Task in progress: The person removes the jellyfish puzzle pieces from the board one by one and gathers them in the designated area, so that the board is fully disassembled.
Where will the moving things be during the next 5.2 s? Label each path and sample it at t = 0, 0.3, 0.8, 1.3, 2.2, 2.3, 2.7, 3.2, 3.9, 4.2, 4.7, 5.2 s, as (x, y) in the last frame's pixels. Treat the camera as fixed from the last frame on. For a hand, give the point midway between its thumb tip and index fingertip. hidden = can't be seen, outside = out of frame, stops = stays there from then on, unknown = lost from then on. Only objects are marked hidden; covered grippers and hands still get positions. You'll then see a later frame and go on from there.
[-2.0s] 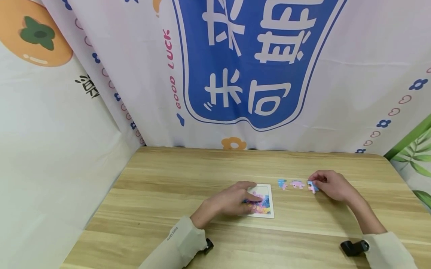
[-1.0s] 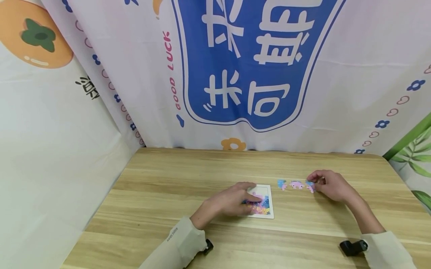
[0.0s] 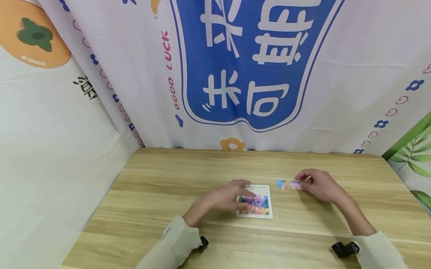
green and pink edge puzzle piece: (243, 200) (243, 200) (243, 200) (243, 200) (244, 199) (244, 199) (244, 199) (246, 199) (265, 196) (273, 196) (285, 196) (286, 197)
left hand: (247, 203) (238, 208) (233, 216) stops
right hand: (292, 183) (275, 186) (253, 189) (243, 195) (241, 199) (242, 199) (239, 196) (241, 194) (259, 191) (266, 192) (278, 192) (280, 194)

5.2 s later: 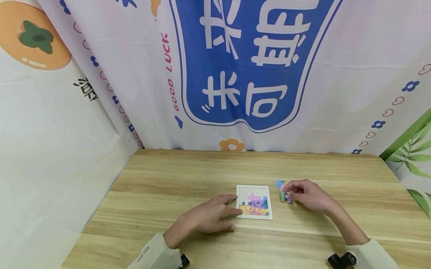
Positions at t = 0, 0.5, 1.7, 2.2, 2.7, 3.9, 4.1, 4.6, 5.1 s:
right hand: (279, 194) (278, 194) (276, 194) (265, 195) (252, 198) (249, 198) (249, 198) (249, 199) (248, 194)

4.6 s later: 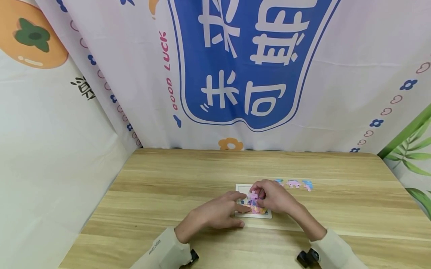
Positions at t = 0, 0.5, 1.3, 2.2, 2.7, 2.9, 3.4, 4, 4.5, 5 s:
pink and purple center puzzle piece: (253, 199) (254, 198) (260, 197) (279, 197) (286, 198) (287, 196) (287, 197) (297, 196) stops
right hand: (248, 199) (247, 193) (254, 192) (273, 191) (279, 193) (280, 192) (281, 191) (290, 191) stops

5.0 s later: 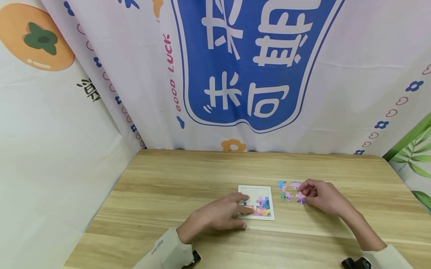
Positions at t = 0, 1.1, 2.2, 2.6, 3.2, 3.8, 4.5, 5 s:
pink and dark blue edge puzzle piece: (264, 203) (264, 203) (264, 203) (264, 203) (264, 202) (264, 201) (266, 201) (276, 200)
right hand: (295, 196) (293, 195) (271, 196) (262, 198) (260, 200) (258, 198) (261, 196) (269, 196)

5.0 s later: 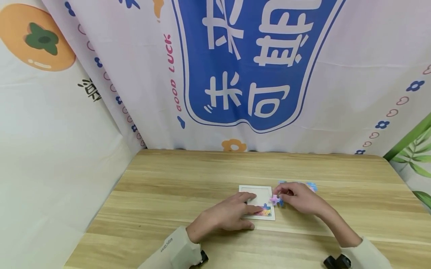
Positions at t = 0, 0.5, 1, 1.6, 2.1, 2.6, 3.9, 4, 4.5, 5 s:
pink and dark blue edge puzzle piece: (277, 200) (290, 200) (304, 201) (317, 202) (316, 200) (313, 198) (314, 198) (314, 198) hidden hidden
right hand: (270, 196) (283, 197) (297, 197) (310, 197) (309, 196) (306, 193) (308, 196) (308, 196) (298, 198) (279, 200)

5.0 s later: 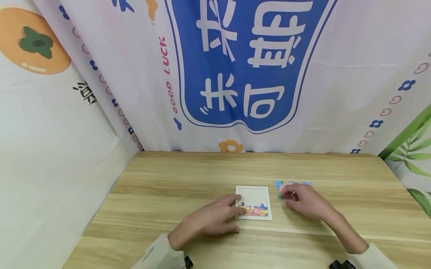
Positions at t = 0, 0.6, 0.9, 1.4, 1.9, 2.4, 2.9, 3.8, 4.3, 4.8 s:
yellow and orange corner puzzle piece: (245, 209) (245, 209) (245, 209) (243, 211) (243, 210) (243, 210) (243, 210) (267, 209) (278, 214) (289, 215)
left hand: (238, 219) (232, 224) stops
right hand: (276, 200) (252, 202) (243, 205) (238, 209) (238, 208) (239, 209) (238, 204) (261, 202) (271, 207) (280, 209)

